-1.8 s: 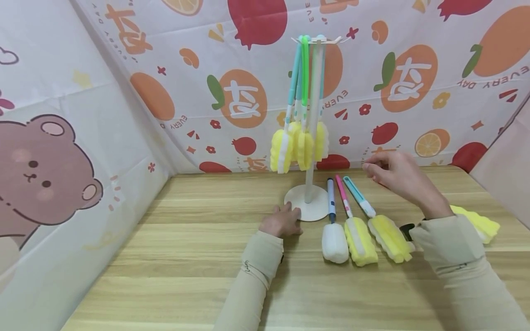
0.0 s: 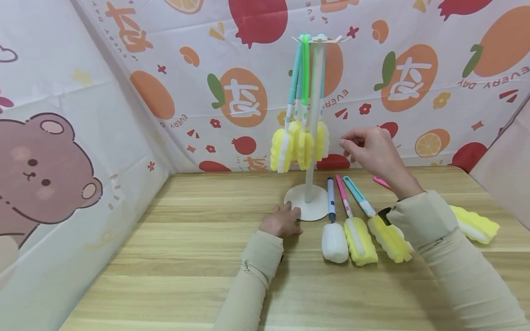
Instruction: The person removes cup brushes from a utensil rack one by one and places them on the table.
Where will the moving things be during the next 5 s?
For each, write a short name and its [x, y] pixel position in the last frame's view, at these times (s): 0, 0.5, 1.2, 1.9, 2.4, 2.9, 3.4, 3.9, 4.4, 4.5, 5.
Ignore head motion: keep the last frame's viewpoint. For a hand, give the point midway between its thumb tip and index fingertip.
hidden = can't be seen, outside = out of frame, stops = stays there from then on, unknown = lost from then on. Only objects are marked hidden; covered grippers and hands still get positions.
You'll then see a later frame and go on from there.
right hand: [328, 142] [321, 139] [313, 135] [307, 130] [303, 127] [298, 125] [295, 123] [292, 122] stops

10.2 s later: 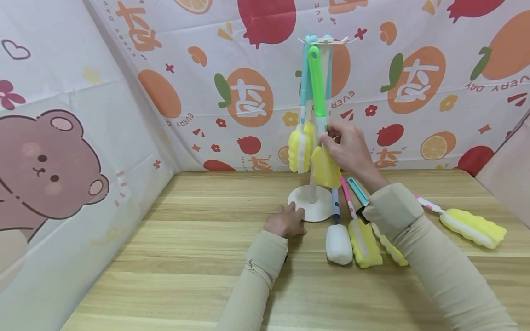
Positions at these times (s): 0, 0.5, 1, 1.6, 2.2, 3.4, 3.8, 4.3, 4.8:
green-handled yellow sponge brush: [321, 126] [326, 129] [332, 133] [337, 136] [348, 139] [360, 145] [364, 148] [372, 155] [380, 161]
right hand: [308, 133] [312, 136] [317, 139] [324, 142] [333, 144] [348, 148] [353, 150] [360, 156] [366, 160]

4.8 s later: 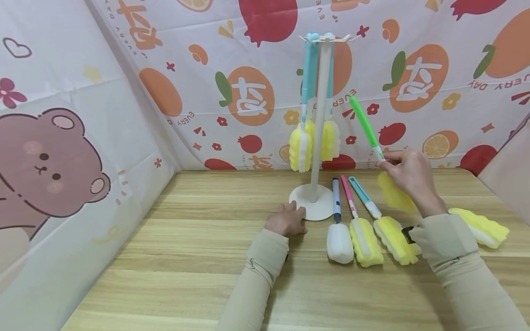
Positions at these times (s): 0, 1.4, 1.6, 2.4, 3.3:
green-handled yellow sponge brush: [382, 160] [396, 175] [397, 178] [402, 187] [404, 194]
right hand: [368, 159] [382, 174] [383, 177] [390, 188] [393, 198]

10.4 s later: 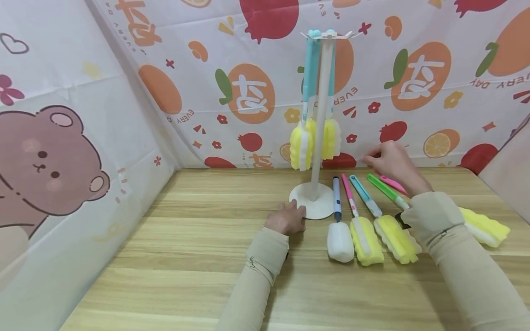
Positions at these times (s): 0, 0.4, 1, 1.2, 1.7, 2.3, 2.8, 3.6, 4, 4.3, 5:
right hand: [349, 161] [343, 157] [338, 146] [336, 143] [332, 133] [328, 124] [325, 118] [319, 107] [318, 103] [315, 105] [313, 107]

